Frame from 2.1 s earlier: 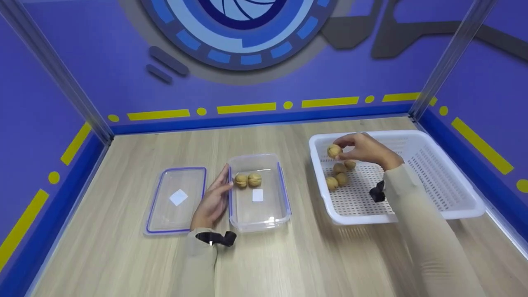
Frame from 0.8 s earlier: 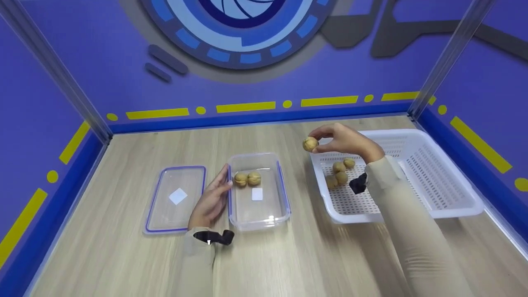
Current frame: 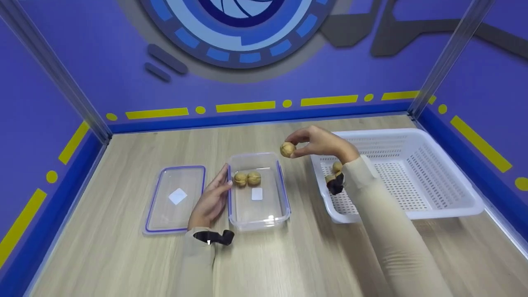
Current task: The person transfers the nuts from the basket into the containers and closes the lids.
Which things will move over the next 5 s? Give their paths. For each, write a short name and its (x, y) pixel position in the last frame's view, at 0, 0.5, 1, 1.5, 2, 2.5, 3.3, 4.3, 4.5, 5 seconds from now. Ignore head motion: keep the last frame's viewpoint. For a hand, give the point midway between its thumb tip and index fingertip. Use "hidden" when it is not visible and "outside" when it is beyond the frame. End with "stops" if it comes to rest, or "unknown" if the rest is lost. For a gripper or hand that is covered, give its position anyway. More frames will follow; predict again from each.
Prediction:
walnut: (287, 149) (272, 155) (259, 163) (250, 171) (245, 178) (243, 186) (246, 195) (246, 199) stops
right hand: (291, 153) (276, 160) (264, 167) (255, 174) (250, 180) (246, 188) (250, 197) stops

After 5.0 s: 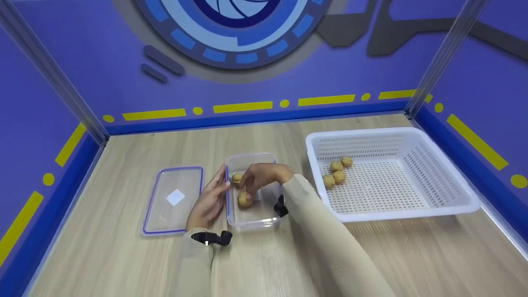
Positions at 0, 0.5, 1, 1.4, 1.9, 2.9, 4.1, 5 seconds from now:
right hand: (247, 196) (252, 188) (262, 176) (271, 169) (288, 158) (320, 157) (330, 178) (331, 186)

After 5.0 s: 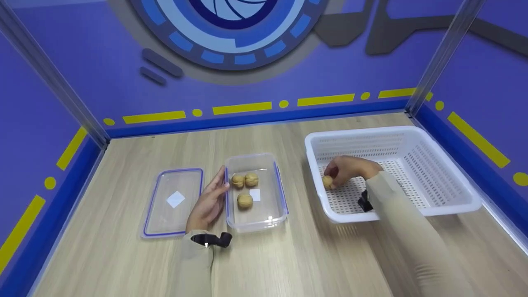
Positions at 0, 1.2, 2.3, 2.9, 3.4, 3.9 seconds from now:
walnut: (328, 181) (327, 179) (318, 156) (292, 154) (271, 163) (257, 173)
right hand: (331, 186) (331, 184) (323, 161) (297, 159) (276, 167) (262, 177)

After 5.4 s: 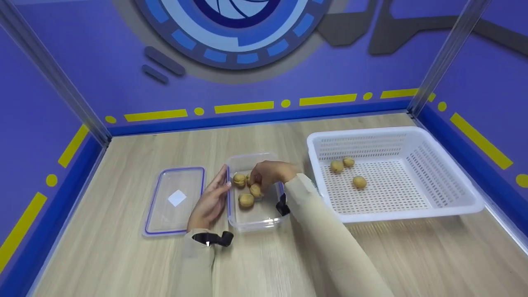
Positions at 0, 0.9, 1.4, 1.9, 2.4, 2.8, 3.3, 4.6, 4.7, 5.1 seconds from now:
right hand: (261, 192) (261, 193) (263, 184) (265, 173) (281, 158) (300, 149) (318, 147) (337, 170) (338, 171) (337, 175)

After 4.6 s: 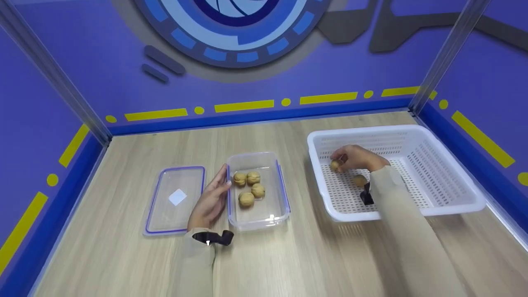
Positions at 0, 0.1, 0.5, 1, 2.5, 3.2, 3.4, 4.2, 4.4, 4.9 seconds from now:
walnut: (336, 166) (336, 166) (335, 169) (336, 169) (318, 146) (282, 152) (274, 154) (251, 169) (249, 173) (247, 182)
right hand: (338, 169) (338, 170) (338, 174) (338, 173) (319, 151) (286, 157) (277, 159) (256, 173) (253, 177) (250, 185)

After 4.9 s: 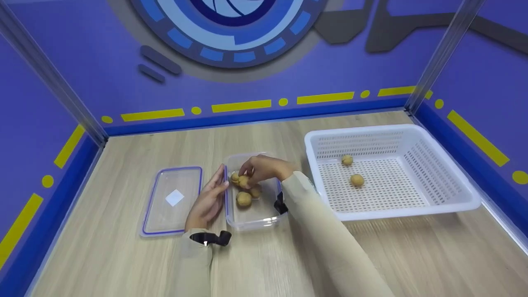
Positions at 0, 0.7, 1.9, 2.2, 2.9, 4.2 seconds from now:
right hand: (247, 185) (248, 187) (253, 177) (257, 172) (283, 159) (338, 161)

